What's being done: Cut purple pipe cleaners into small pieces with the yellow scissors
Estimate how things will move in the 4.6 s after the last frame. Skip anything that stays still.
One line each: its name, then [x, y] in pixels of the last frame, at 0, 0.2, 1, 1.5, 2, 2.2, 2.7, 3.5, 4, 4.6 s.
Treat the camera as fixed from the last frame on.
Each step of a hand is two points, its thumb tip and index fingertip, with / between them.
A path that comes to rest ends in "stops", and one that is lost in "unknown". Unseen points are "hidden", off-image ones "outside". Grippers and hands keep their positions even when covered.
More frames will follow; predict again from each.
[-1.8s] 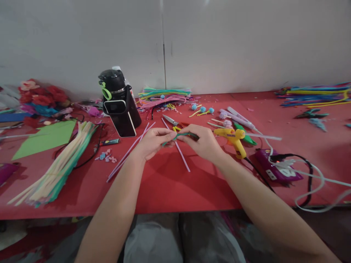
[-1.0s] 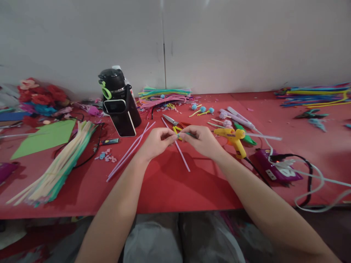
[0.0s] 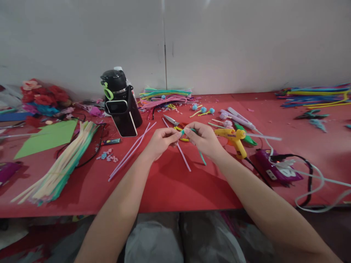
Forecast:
teal pipe cleaner: [183, 133] [183, 133] [183, 132] [182, 133] [182, 134] [181, 135] [183, 145] [182, 137] [179, 135] [184, 140]
left hand: [184, 135]/[180, 140] [184, 135]/[181, 139] [184, 132]/[181, 141] [184, 133]/[181, 141] [182, 134]/[179, 140] [183, 135]/[179, 140] [182, 145]/[182, 149] [182, 137]/[180, 142] [177, 136]/[178, 141] [183, 144]/[179, 150]
right hand: [183, 128]/[185, 134] [183, 129]/[186, 133] [184, 129]/[186, 133] [182, 131]/[185, 136] [183, 134]/[183, 137] [182, 135]/[183, 138] [188, 142]/[187, 147] [185, 138]/[182, 141] [183, 138]/[180, 140] [186, 139]/[183, 140]

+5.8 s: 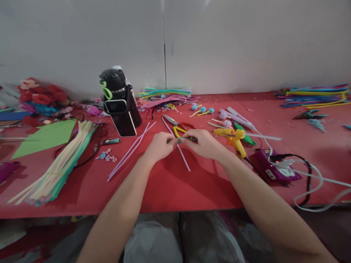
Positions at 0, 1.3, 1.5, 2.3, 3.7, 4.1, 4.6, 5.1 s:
teal pipe cleaner: [179, 140] [182, 137] [182, 136] [178, 133] [179, 131] [183, 139] [178, 136] [179, 132]
left hand: [177, 140]/[174, 149] [183, 134]/[179, 144] [179, 135]/[178, 141] [175, 133]/[175, 140] [176, 127]/[172, 138] [181, 135]/[174, 145] [178, 133]/[175, 145] [178, 127]/[172, 138]
right hand: [183, 139]/[183, 144] [185, 141]/[186, 145] [184, 139]/[187, 144] [181, 137]/[179, 141] [177, 140]/[176, 142] [186, 138]/[181, 140] [181, 137]/[179, 138] [181, 136]/[177, 139]

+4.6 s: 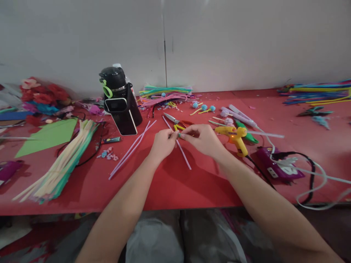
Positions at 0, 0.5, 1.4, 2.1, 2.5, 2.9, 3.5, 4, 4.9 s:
teal pipe cleaner: [178, 134] [179, 130] [176, 142] [177, 145] [177, 147] [177, 148] [180, 140] [181, 138] [174, 134]
left hand: [178, 131]/[175, 144] [179, 125]/[173, 136] [182, 133]/[179, 139] [179, 137]/[177, 140] [178, 142]/[178, 143] [177, 140]/[179, 140] [177, 136]/[179, 132] [179, 135]/[179, 132] [178, 129]/[177, 139]
right hand: [182, 135]/[180, 136] [181, 134]/[178, 137] [183, 140]/[178, 143] [182, 141]/[178, 145] [180, 143]/[177, 149] [180, 142]/[178, 148] [178, 136]/[181, 141] [179, 134]/[181, 140] [182, 134]/[177, 135]

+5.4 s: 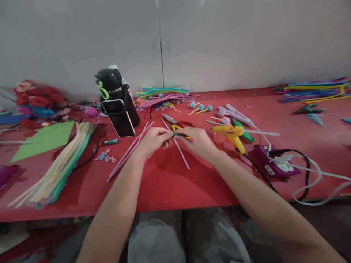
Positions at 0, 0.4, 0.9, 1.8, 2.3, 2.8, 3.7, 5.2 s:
left hand: [174, 133]/[172, 141] [175, 136]/[176, 140] [177, 139]/[178, 139] [177, 131]/[174, 139] [175, 135]/[174, 141] [175, 137]/[175, 142] [174, 134]/[173, 139] [173, 126]/[173, 129]
right hand: [177, 137]/[172, 135] [175, 135]/[176, 137] [176, 136]/[180, 141] [176, 135]/[175, 138] [175, 136]/[179, 140] [176, 139]/[180, 139] [176, 136]/[174, 139] [175, 137]/[176, 143]

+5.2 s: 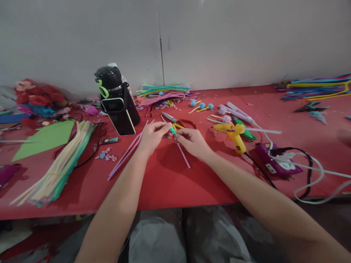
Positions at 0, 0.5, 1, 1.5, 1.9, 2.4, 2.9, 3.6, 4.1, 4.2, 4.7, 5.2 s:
teal pipe cleaner: [173, 131] [172, 133] [173, 135] [171, 130] [171, 130] [172, 131] [172, 131] [172, 131] [172, 131] [171, 130] [170, 129] [167, 124]

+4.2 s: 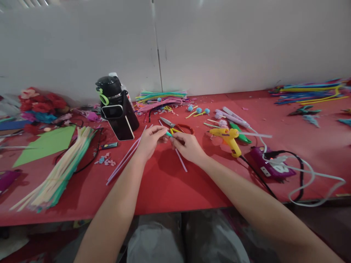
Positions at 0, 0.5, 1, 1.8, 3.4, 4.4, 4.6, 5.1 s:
teal pipe cleaner: [169, 135] [168, 134] [165, 129] [169, 130] [172, 134] [172, 133] [166, 133] [159, 137]
yellow hot glue gun: [228, 137] [228, 137] [228, 137] [228, 137] [228, 137] [218, 132] [204, 133] [193, 145]
left hand: [169, 130]/[168, 130] [169, 129]/[167, 131] [173, 132]/[171, 136] [170, 134]/[169, 141] [169, 137]/[167, 146] [166, 134]/[163, 142] [161, 137]/[159, 143] [156, 139]/[156, 145]
right hand: [171, 139]/[172, 146] [171, 139]/[172, 148] [171, 141]/[170, 148] [172, 132]/[171, 134] [165, 196]/[164, 200] [213, 140]/[214, 139] [197, 142]/[197, 141] [184, 151]/[179, 156]

